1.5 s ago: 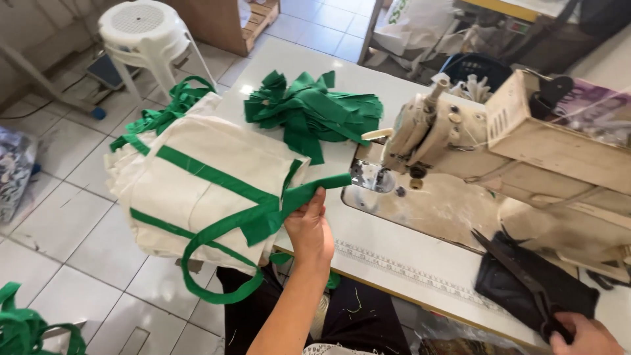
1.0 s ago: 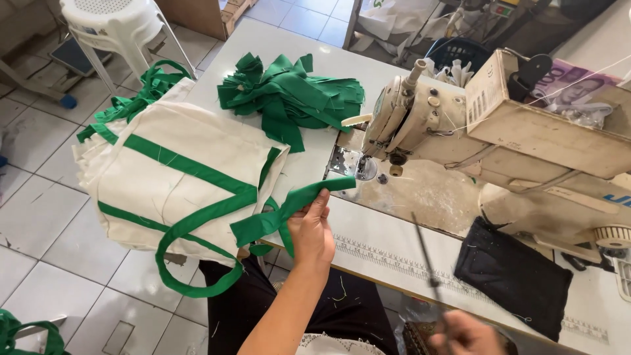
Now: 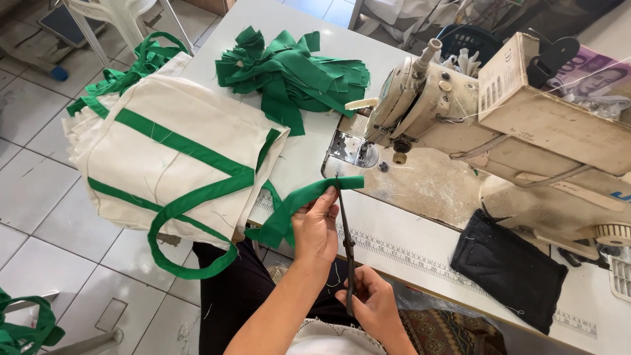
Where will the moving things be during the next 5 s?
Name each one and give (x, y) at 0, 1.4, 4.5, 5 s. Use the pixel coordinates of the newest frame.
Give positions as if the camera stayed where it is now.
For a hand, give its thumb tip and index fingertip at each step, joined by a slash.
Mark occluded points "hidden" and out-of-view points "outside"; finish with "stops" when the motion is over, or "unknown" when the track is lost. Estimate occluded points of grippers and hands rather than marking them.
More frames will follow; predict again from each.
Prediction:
large black scissors: (348, 247) (351, 249) (505, 251) (499, 229)
pile of green fabric strips: (289, 75) (289, 75) (444, 65) (436, 65)
left hand: (331, 190)/(326, 187) (340, 193)/(332, 192) (398, 104)/(418, 95) (231, 171)/(216, 170)
right hand: (336, 290)/(350, 290) (342, 294)/(354, 301) (492, 285)/(509, 289) (467, 254)/(471, 247)

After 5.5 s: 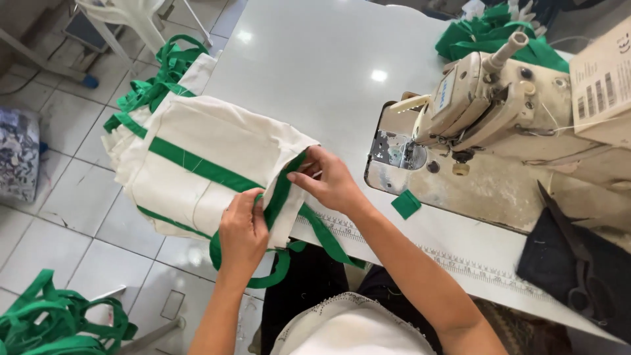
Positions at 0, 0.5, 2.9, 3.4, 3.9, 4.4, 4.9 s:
large black scissors: (579, 254) (579, 254) (579, 254) (579, 254) (564, 228) outside outside
white tote bag with green handles: (219, 173) (184, 199) (535, 141) stops
white thread spool with yellow ends: hidden hidden hidden outside (607, 276) (531, 259) (560, 270)
left hand: (260, 201)/(268, 193) (207, 106)/(207, 84) (498, 257)/(499, 252) outside/(622, 231) (582, 293)/(570, 273) (518, 278)/(509, 256) (547, 285)/(533, 264)
right hand: (288, 177)/(296, 161) (220, 166)/(228, 151) outside outside (546, 237)/(572, 222) (626, 259)/(618, 251) (630, 245)/outside

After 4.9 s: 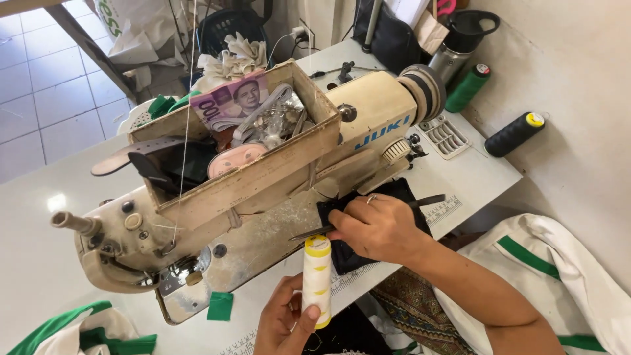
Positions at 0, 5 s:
white thread spool with yellow ends: (317, 281) (489, 125)
right hand: (324, 234)/(335, 217) outside

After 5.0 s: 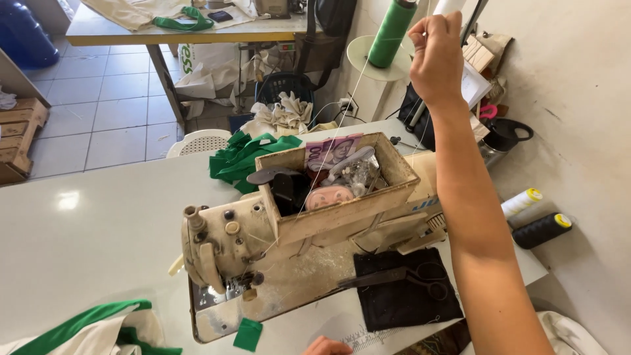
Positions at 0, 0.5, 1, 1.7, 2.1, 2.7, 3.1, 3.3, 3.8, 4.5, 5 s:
strand of sewing thread: (414, 35) (507, 88) (610, 167) (477, 148) (489, 158) (481, 165) (457, 142) (466, 143) (467, 152) (480, 164) (444, 150)
right hand: (423, 35)/(418, 38) (527, 99)/(516, 94) outside/(619, 215) (537, 217)/(551, 173) (493, 218)/(447, 173) (482, 177)/(465, 169) (545, 155)/(539, 137) (482, 172)/(504, 173) (483, 158)/(467, 147) (494, 168)/(494, 167) (612, 215)/(593, 216)

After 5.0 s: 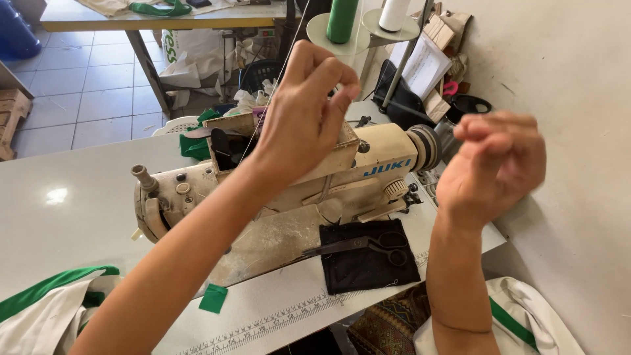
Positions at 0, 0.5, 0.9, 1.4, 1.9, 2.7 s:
large black scissors: (360, 244) (351, 247) (365, 245) (382, 219) (360, 242) (336, 257)
strand of sewing thread: (355, 91) (344, 213) (326, 215) (322, 213) (268, 235) (216, 256)
left hand: (359, 91)/(353, 87) (347, 222)/(339, 236) (321, 221)/(323, 235) (318, 222)/(320, 236) outside/(324, 335) (215, 249)/(224, 262)
right hand: (488, 139)/(481, 146) (347, 263)/(345, 245) (342, 250)/(337, 239) (346, 211)/(356, 202) (339, 239)/(338, 222) (227, 267)/(225, 246)

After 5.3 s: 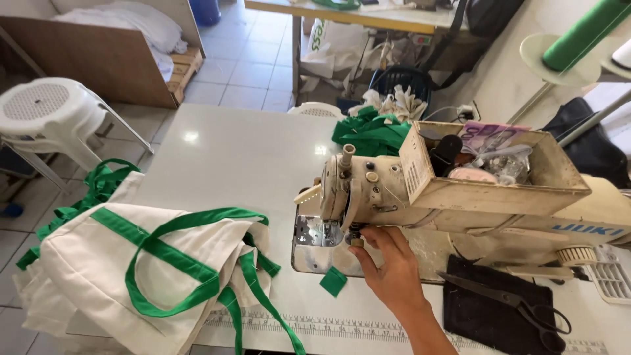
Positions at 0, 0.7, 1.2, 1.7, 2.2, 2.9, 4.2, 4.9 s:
large black scissors: (508, 299) (504, 304) (410, 305) (415, 289) (489, 292) stops
strand of sewing thread: hidden (297, 256) (280, 307) hidden hidden (332, 239) (342, 234) (348, 247)
right hand: (354, 248)/(363, 232) (473, 294)/(469, 273) (361, 300)/(374, 294) (372, 277)/(369, 273) (396, 271)/(400, 248) (330, 239)/(336, 236) (344, 241)/(342, 234) (358, 253)/(352, 249)

